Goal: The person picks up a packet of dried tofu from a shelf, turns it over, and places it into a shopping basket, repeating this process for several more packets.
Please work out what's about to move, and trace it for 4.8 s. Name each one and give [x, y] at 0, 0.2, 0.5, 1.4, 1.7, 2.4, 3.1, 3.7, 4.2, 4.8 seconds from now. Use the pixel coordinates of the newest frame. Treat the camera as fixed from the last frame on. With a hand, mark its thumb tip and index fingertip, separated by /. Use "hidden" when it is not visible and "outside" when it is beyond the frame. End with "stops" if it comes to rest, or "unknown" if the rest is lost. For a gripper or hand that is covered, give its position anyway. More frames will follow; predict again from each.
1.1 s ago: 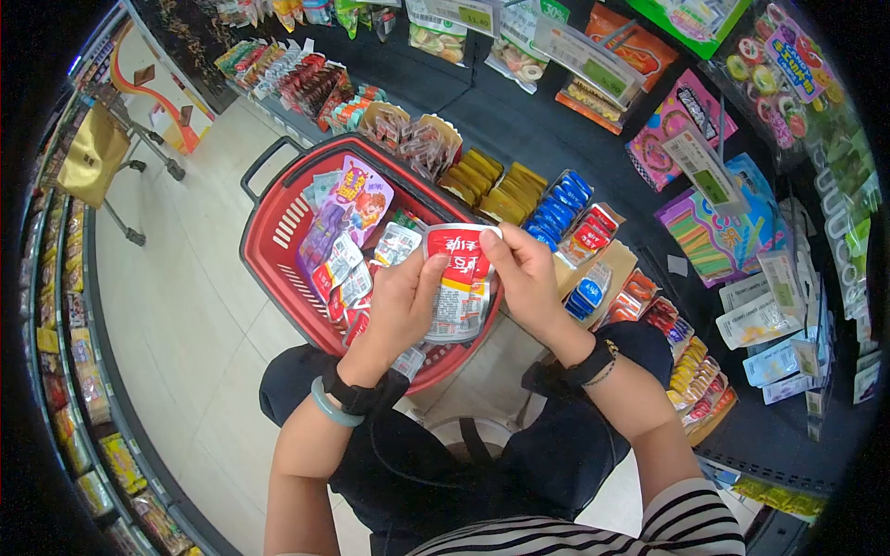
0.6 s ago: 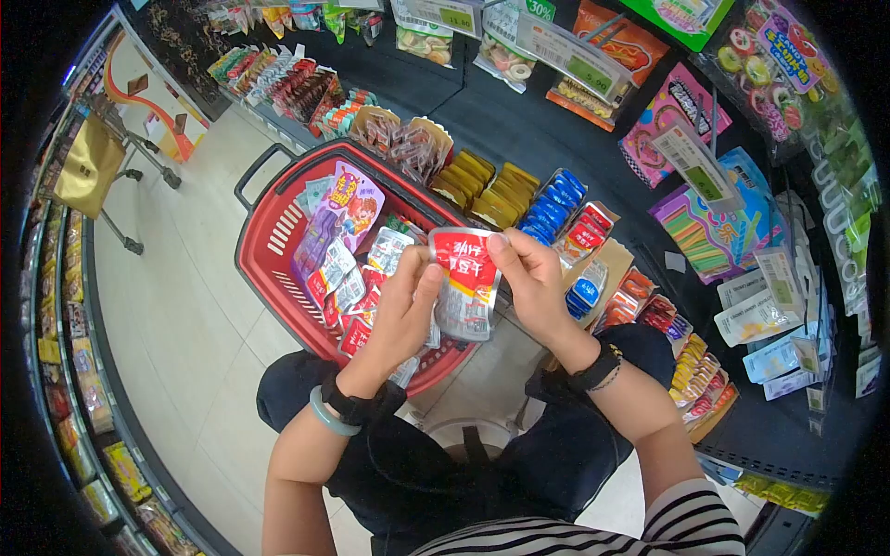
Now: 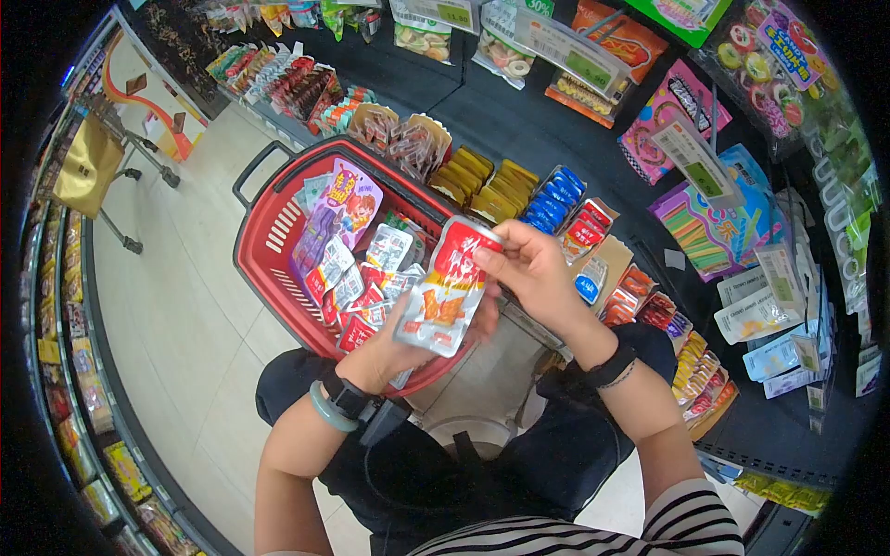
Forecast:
red and white dried tofu packet: [449, 286] [476, 270] [496, 276] [589, 249] [584, 246] [577, 248] [568, 249] stops
red and white dried tofu packet: hidden hidden hidden hidden hidden hidden [385, 306] [407, 274] [450, 289] [453, 302]
left hand: [451, 276]/[487, 297] [424, 240]/[473, 255] [483, 300]/[488, 287] [564, 301]/[547, 278] [573, 268]/[575, 257] [574, 286]/[575, 274] [361, 274]/[354, 249] [380, 240]/[382, 232] [442, 255]/[444, 253] [448, 266]/[451, 264]
right hand: [479, 256]/[476, 251] [497, 241]/[497, 238] [517, 254]/[516, 247] [598, 250]/[598, 244] [598, 247]/[596, 240] [580, 237]/[577, 226] [396, 301]/[398, 290] [447, 261]/[447, 247] [464, 261]/[465, 256] [458, 266]/[461, 265]

